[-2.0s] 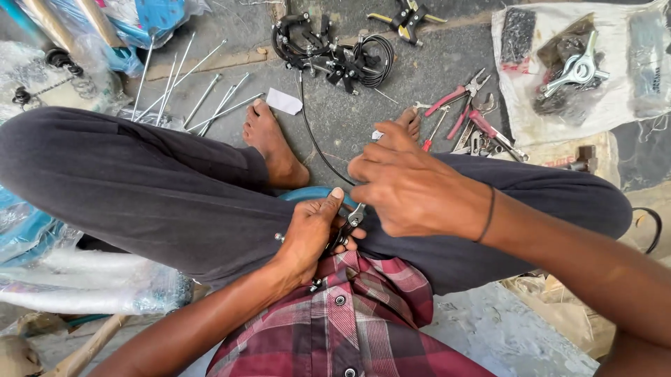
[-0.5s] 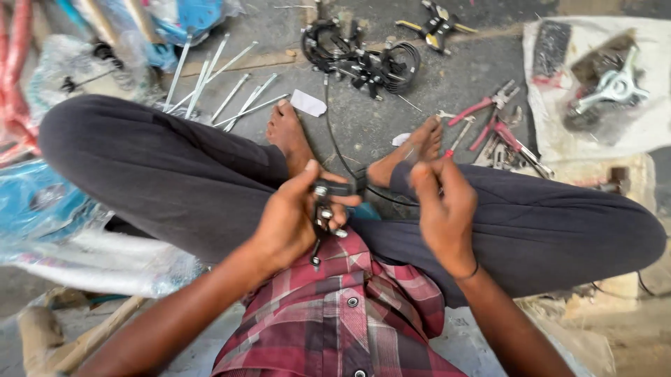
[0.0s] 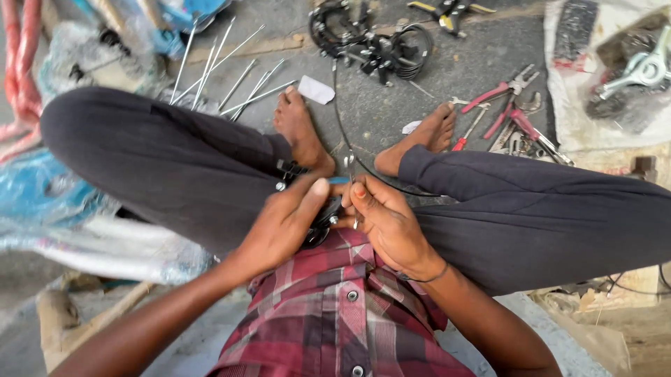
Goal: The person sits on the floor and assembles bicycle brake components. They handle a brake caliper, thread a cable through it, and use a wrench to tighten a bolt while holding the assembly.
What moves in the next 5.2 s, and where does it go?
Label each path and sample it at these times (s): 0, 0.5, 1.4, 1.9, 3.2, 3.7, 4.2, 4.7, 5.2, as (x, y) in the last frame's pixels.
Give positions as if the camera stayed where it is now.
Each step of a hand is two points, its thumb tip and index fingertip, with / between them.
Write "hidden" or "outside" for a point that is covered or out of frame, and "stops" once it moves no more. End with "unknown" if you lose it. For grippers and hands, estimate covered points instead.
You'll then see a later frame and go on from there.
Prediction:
black brake caliper: (318, 218) (325, 226) (331, 223) (335, 206) (336, 205) (337, 207) stops
small steel wrench: (351, 178) (350, 216) (332, 198) (351, 185) (363, 190) (359, 193) (344, 193) (356, 192) (358, 195)
left hand: (321, 186)/(332, 180) (331, 182)/(348, 208) (338, 171)/(356, 205) (322, 154)/(355, 176) (325, 163)/(346, 186) (321, 157)/(352, 187) (319, 162)/(343, 188) (322, 167)/(353, 184) (321, 167)/(355, 182)
right hand: (361, 186)/(350, 201) (360, 230)/(360, 238) (364, 207)/(358, 185) (348, 192)/(353, 177) (354, 190)/(356, 179) (354, 194)/(349, 179) (352, 198)/(345, 174) (388, 191)/(364, 185) (388, 206)/(376, 203)

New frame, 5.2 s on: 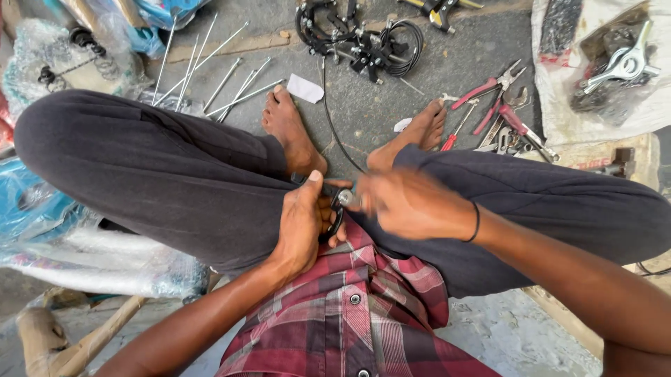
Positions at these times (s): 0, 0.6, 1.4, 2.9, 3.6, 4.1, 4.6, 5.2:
black brake caliper: (334, 213) (335, 219) (335, 224) (339, 222) (350, 217) outside outside outside
black brake caliper with tag: (312, 24) (312, 24) (312, 24) (312, 24) (312, 24) (312, 24) (312, 24) outside
black brake caliper: (333, 34) (333, 34) (333, 34) (333, 34) (333, 34) (333, 34) (333, 34) outside
small steel wrench: (351, 198) (347, 199) (353, 201) (376, 194) (371, 204) (500, 160) outside outside
left hand: (313, 173)/(348, 185) (314, 180)/(345, 199) (317, 183)/(349, 201) (330, 177)/(357, 198) (339, 178)/(364, 200) outside/(322, 2) outside (330, 23)/(321, 26)
right hand: (382, 207)/(370, 205) (364, 201)/(348, 187) (367, 199)/(376, 192) (376, 206)/(391, 190) (365, 202)/(382, 194) outside/(659, 44) outside outside

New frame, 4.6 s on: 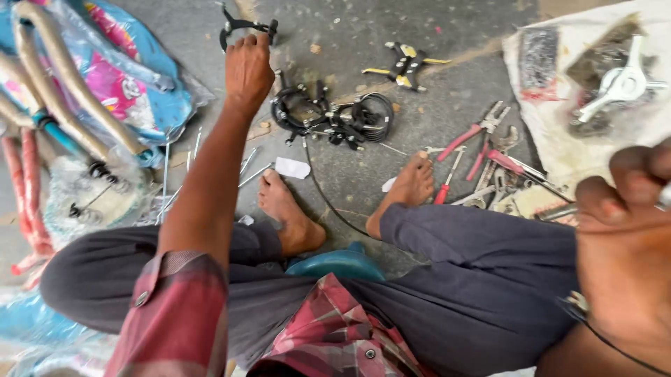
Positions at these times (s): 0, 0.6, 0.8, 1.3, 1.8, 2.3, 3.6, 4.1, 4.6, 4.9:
black brake caliper: (244, 27) (206, 29) stops
black brake caliper with tag: (290, 108) (270, 91) (250, 102) (218, 119) stops
black brake caliper: (310, 112) (288, 101) (302, 114) (369, 174) (344, 170) (231, 107) (189, 63) (221, 128) (284, 175) (277, 158)
small steel wrench: (619, 204) (537, 115) (393, 126) (468, 109) (423, 128) (398, 15) hidden (367, 74) (374, 99) (420, 40)
left hand: (257, 57)/(261, 40) (286, 110)/(279, 113) (277, 115)/(275, 105) (332, 148)/(318, 152) (335, 168)/(332, 194) (96, 153)/(256, 78) (161, 202)/(154, 25) (250, 236)/(233, 87) (296, 265)/(284, 135) (288, 244)/(285, 113)
right hand: outside/(640, 157) (514, 131)/(479, 139) (374, 140)/(382, 136) (452, 97)/(431, 102) (394, 130)/(411, 132) (297, 19)/(302, 33) (263, 113)/(282, 117) (320, 80)/(333, 47) (323, 103)/(351, 86) (378, 52)/(434, 72)

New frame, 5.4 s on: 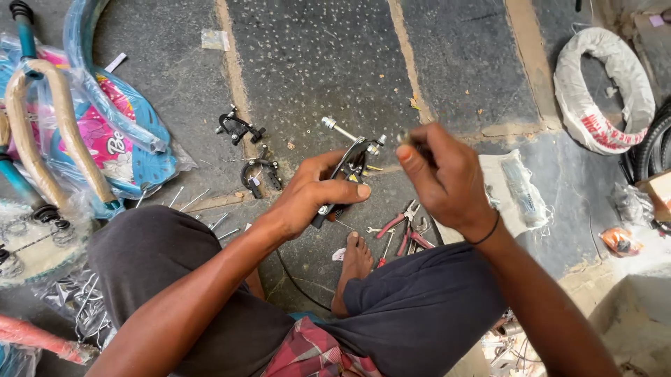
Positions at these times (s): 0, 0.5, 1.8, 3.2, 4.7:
black brake caliper: (347, 168) (357, 177) (356, 185) (313, 363) (308, 370)
small steel wrench: (411, 145) (397, 173) (407, 190) (343, 338) (325, 340)
left hand: (361, 192)/(357, 170) (365, 216)/(374, 177) (360, 272)/(386, 155) (302, 315)/(327, 337) (303, 322)/(328, 345)
right hand: (401, 149)/(410, 145) (390, 175)/(396, 172) (410, 191)/(380, 195) (326, 338)/(326, 326) (354, 349)/(329, 333)

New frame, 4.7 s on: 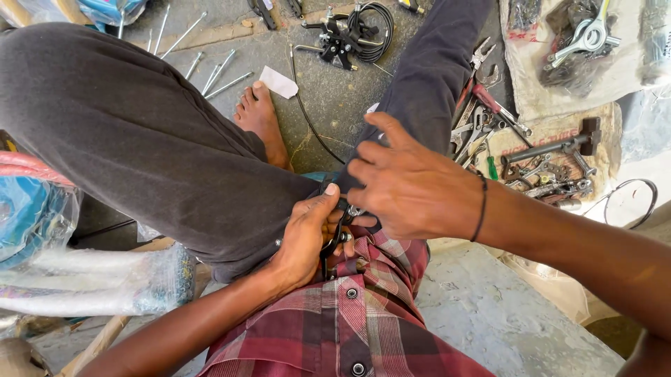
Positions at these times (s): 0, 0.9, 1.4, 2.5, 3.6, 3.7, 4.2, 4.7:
black brake caliper: (335, 232) (337, 230) (336, 235) (313, 226) (316, 247) (304, 225) (332, 243) (340, 222)
small steel wrench: (355, 208) (374, 196) (366, 201) (353, 189) (380, 195) (368, 212) (350, 228) (355, 209)
left hand: (330, 186)/(359, 210) (329, 189)/(361, 201) (335, 184)/(365, 204) (281, 178)/(289, 168) (324, 225)/(324, 222) (299, 197)/(310, 202) (337, 195)/(349, 216) (333, 168)/(349, 200)
right hand: (389, 220)/(360, 201) (392, 197)/(376, 191) (386, 197)/(374, 193) (351, 196)/(346, 204) (389, 211)/(375, 205) (385, 220)/(373, 216) (359, 233)/(355, 237) (359, 222)/(357, 230)

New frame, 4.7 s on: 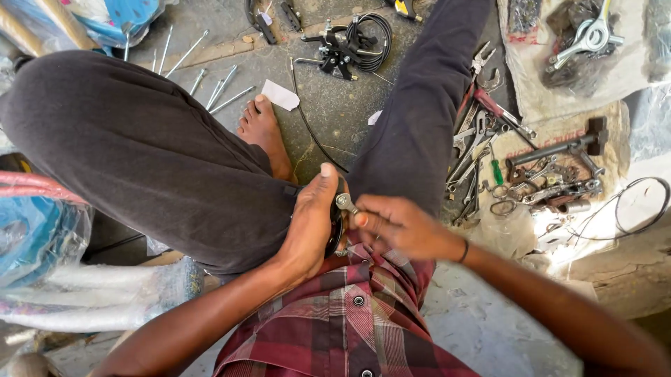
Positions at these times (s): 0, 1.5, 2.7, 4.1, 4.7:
small steel wrench: (351, 208) (359, 198) (363, 199) (367, 215) (368, 213)
left hand: (327, 169)/(344, 200) (310, 170)/(342, 203) (317, 185)/(353, 206) (332, 187)/(364, 204) (327, 187)/(358, 206)
right hand: (355, 222)/(354, 230) (345, 209)/(345, 195) (401, 199)/(368, 193) (366, 218)/(371, 223) (383, 216)/(382, 212)

